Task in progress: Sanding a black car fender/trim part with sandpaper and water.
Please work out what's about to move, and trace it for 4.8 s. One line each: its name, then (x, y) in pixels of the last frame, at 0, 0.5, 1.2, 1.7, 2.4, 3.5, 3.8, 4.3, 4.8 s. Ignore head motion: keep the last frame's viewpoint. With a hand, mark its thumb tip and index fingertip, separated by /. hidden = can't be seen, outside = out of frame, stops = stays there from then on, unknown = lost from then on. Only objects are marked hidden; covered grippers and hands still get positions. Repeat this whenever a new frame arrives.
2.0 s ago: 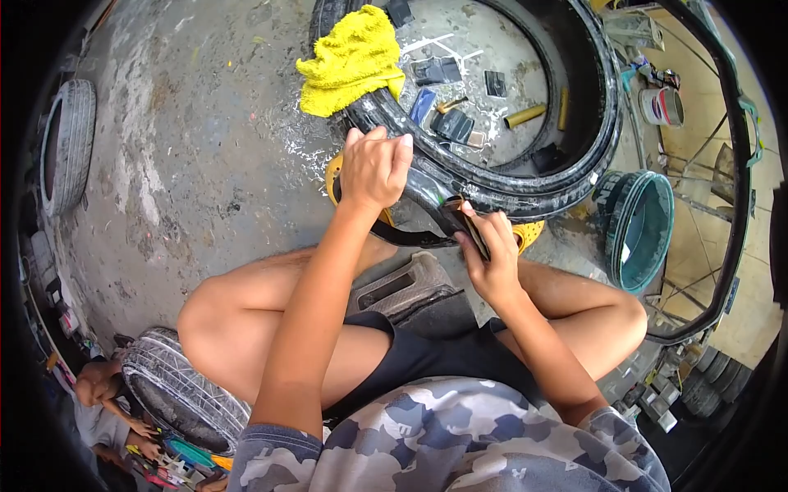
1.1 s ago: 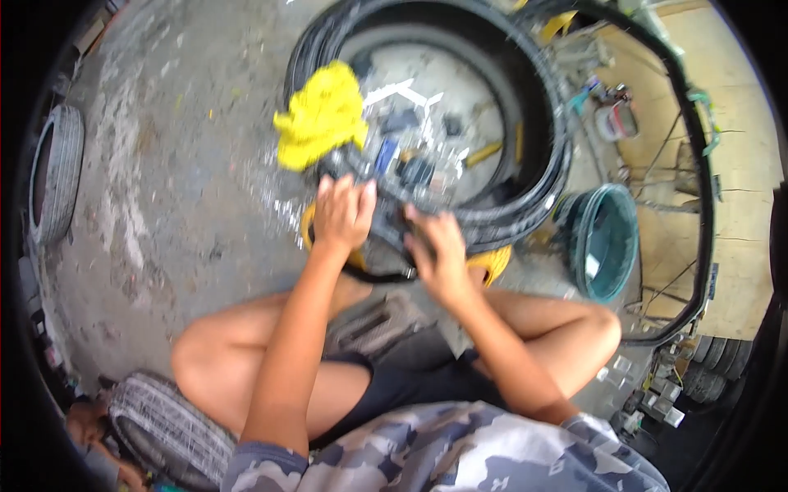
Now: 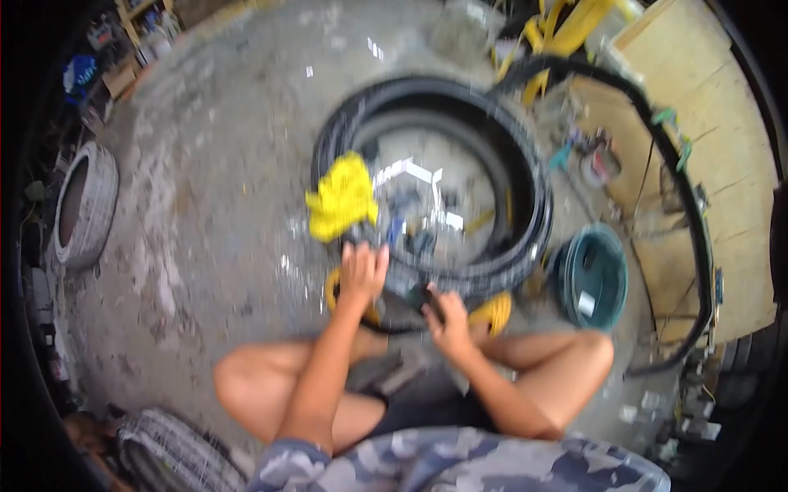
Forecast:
black sandpaper sheet: (432, 304) (428, 285) (428, 283) (444, 320) (441, 315) (445, 315) (448, 322) (421, 281) (532, 226)
flat wooden sanding block: (436, 306) (432, 288) (432, 285) (450, 326) (447, 320) (453, 318) (455, 325) (426, 283) (538, 241)
left hand: (383, 259)/(383, 248) (389, 246)/(382, 264) (394, 247)/(388, 260) (394, 248)/(387, 262) (394, 248)/(386, 264) (392, 251)/(386, 263) (392, 250)/(386, 259) (391, 249)/(384, 258) (385, 248)/(380, 257)
right hand: (427, 309)/(432, 285) (424, 293)/(427, 268) (428, 293)/(424, 269) (440, 324)/(433, 298) (432, 313)/(430, 288) (437, 314)/(443, 290) (441, 320)/(445, 297) (422, 294)/(420, 270) (524, 238)/(531, 228)

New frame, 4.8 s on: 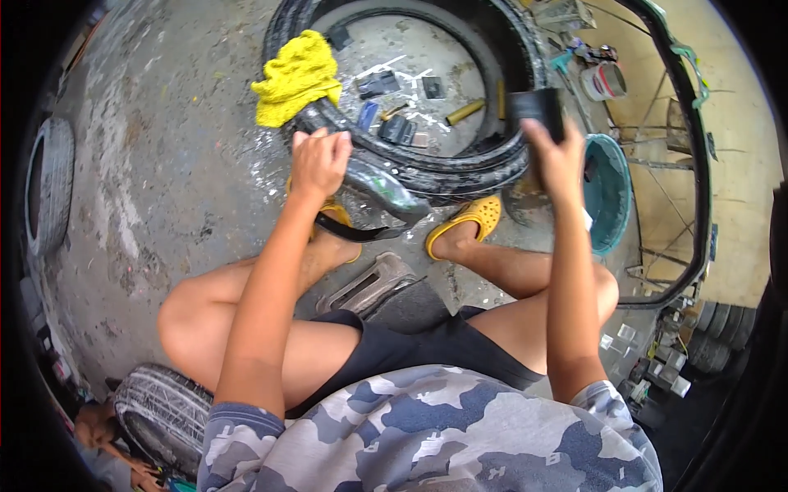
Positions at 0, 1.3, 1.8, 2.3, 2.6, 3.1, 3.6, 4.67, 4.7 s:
black curved car trim part: (366, 178) (358, 188) (375, 179) (386, 175) (379, 183) (398, 166) (396, 166) (383, 173) (384, 173)
black sandpaper sheet: (534, 113) (574, 170) (509, 107) (425, 175) (420, 196) (439, 140) (459, 148) (412, 173) (410, 168)
flat wooden sanding block: (542, 133) (574, 183) (515, 121) (435, 181) (431, 200) (451, 141) (470, 143) (425, 173) (423, 168)
left hand: (346, 135)/(342, 147) (347, 130)/(331, 158) (360, 125)/(344, 152) (365, 125)/(353, 147) (367, 129)/(358, 151) (387, 124)/(374, 140) (385, 126)/(373, 141) (363, 132)/(358, 147) (364, 132)/(359, 147)
right hand: (525, 126)/(533, 117) (571, 170)/(579, 164) (501, 121)/(511, 107) (416, 183)/(427, 161) (419, 195)/(432, 176) (429, 154)/(445, 135) (448, 153)/(458, 137) (412, 186)/(413, 160) (411, 183)/(411, 156)

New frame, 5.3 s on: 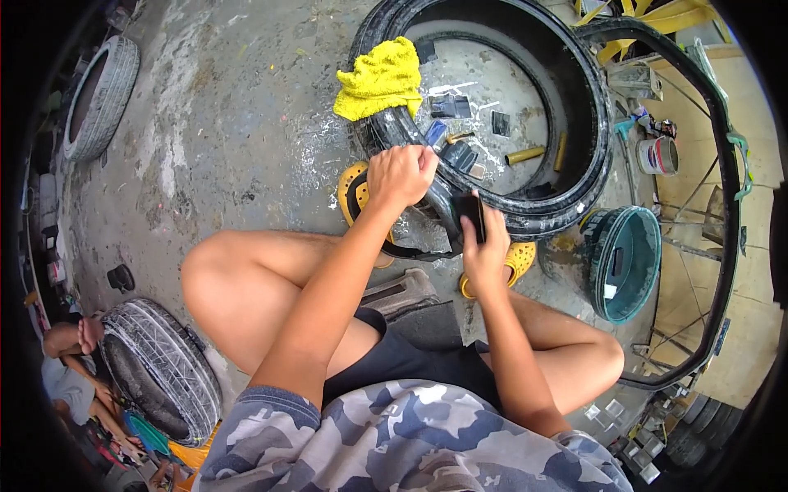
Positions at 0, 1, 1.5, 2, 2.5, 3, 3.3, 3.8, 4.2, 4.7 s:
black curved car trim part: (440, 199) (422, 202) (424, 201) (422, 192) (417, 199) (417, 193) (422, 197) (430, 199) stops
black sandpaper sheet: (469, 216) (452, 207) (461, 246) (458, 205) (461, 244) (450, 212) (457, 228) (461, 213) (459, 242) (459, 208)
flat wooden sanding block: (479, 221) (456, 212) (467, 254) (467, 211) (466, 255) (454, 216) (461, 235) (469, 220) (468, 251) (466, 214)
left hand: (428, 148)/(418, 163) (411, 159)/(402, 172) (417, 148)/(407, 164) (409, 145)/(401, 165) (403, 145)/(397, 167) (404, 147)/(406, 168) (413, 152)/(408, 171) (420, 156)/(413, 171) (430, 155)/(424, 160) (431, 155)/(415, 165)
right hand: (466, 218)/(474, 192) (451, 219)/(458, 188) (455, 238)/(462, 210) (454, 219)/(468, 191) (452, 238)/(460, 207) (445, 220)/(456, 186) (447, 228)/(458, 195) (456, 225)/(466, 195) (455, 240)/(464, 209) (459, 227)/(464, 194)

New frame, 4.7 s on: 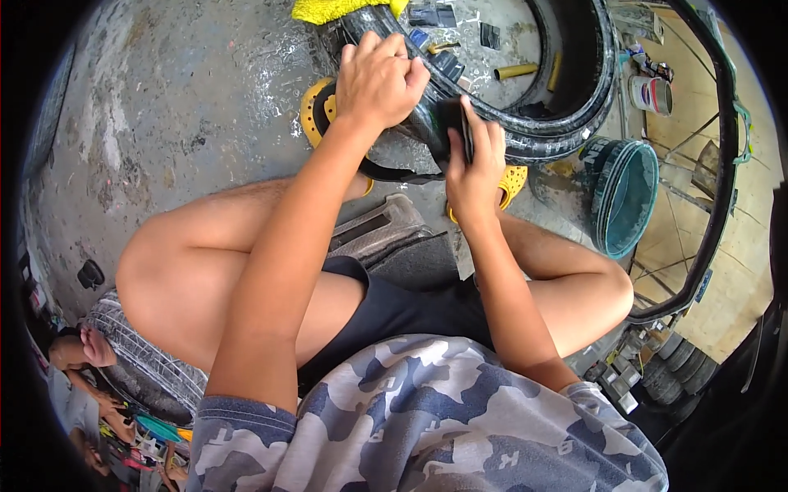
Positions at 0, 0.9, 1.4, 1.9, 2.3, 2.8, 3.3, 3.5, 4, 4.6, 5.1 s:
black curved car trim part: (426, 117) (425, 116) (422, 115) (416, 102) (406, 105) (423, 114) (413, 111) (416, 112) (407, 107) (402, 98) (419, 112)
black sandpaper sheet: (457, 125) (457, 146) (458, 165) (440, 137) (433, 140) (457, 171) (418, 164) (427, 165) (419, 160) (422, 129) (455, 167)
flat wooden sanding block: (467, 133) (466, 155) (467, 176) (445, 140) (438, 142) (463, 177) (429, 150) (438, 151) (430, 144) (431, 120) (463, 163)
left hand: (421, 63)/(400, 76) (429, 71)/(416, 68) (421, 61)/(407, 83) (422, 53)/(407, 79) (423, 57)/(404, 78) (427, 57)/(408, 81) (422, 56)/(403, 81) (419, 55)/(400, 80) (417, 53)/(398, 80) (424, 54)/(404, 79) (426, 54)/(408, 80)
right hand: (456, 148)/(465, 110) (448, 151)/(463, 114) (449, 168)/(456, 130) (441, 153)/(437, 102) (440, 159)/(429, 110) (458, 176)/(445, 128) (438, 176)/(412, 142) (440, 166)/(414, 136) (436, 168)/(411, 137) (445, 151)/(413, 110) (465, 170)/(439, 133)

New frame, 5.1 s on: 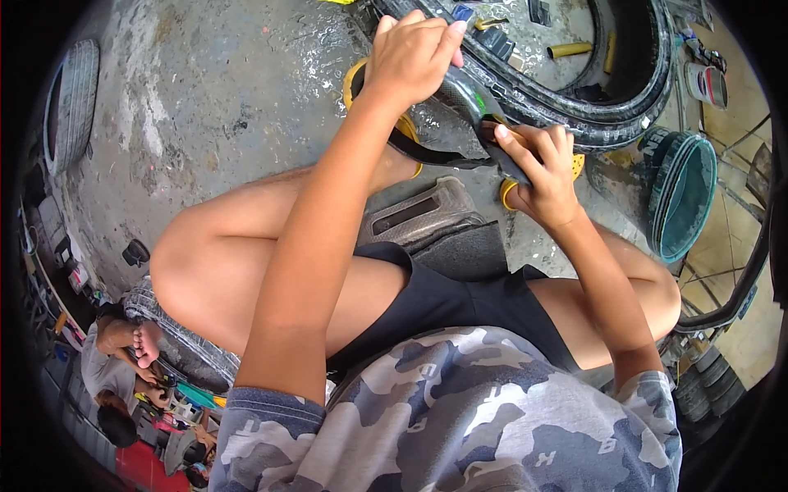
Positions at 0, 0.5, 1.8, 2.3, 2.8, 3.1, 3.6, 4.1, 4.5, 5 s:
black curved car trim part: (463, 91) (453, 84) (461, 93) (457, 91) (456, 100) (467, 115) (471, 128) (480, 126) (481, 131) (487, 128)
black sandpaper sheet: (504, 151) (498, 121) (508, 138) (490, 84) (548, 94) (562, 139) (509, 166) (523, 127) (506, 169) (555, 133)
flat wooden sanding block: (512, 148) (511, 126) (520, 151) (504, 93) (550, 134) (550, 177) (521, 183) (532, 140) (516, 181) (563, 145)
left hand: (464, 27)/(448, 56) (448, 18)/(443, 51) (451, 31)/(446, 61) (449, 29)/(440, 59) (452, 48)/(437, 56) (466, 75)/(447, 71) (474, 76)/(448, 89) (492, 73)/(456, 92) (489, 73)/(460, 96) (498, 73)/(461, 87)
right hand: (515, 154)/(484, 114) (489, 121)/(506, 86) (499, 134)/(506, 95) (493, 105)/(496, 63) (536, 96)/(541, 83) (551, 141)/(554, 127) (503, 160)/(534, 139) (504, 141)/(541, 115) (505, 158)/(539, 134) (545, 141)/(572, 121)

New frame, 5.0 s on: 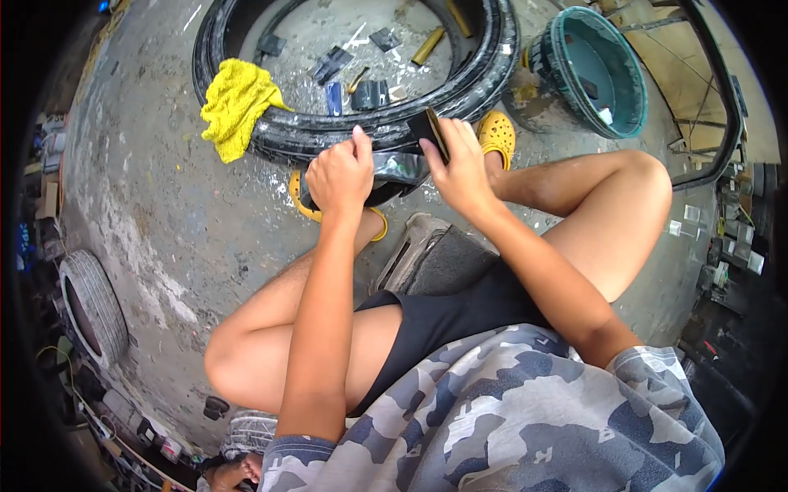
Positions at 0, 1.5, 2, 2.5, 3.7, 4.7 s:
black curved car trim part: (389, 167) (425, 19) (455, 24) (554, 59) (465, 88) (482, 120)
black sandpaper sheet: (428, 132) outside (596, 27) (541, 81) (508, 75) (509, 84)
flat wooden sanding block: (438, 135) (564, 10) (601, 48) hidden (579, 41) (579, 41)
left hand: (361, 127)/(354, 154) (441, 4)/(444, 9) (473, 10)/(470, 14) (582, 91)/(557, 62) (480, 97)/(446, 94) (482, 141)/(465, 117)
right hand: (427, 143)/(432, 112) outside (588, 31)/(592, 21) (543, 91)/(542, 83) (516, 97)/(508, 81) (509, 103)/(513, 77)

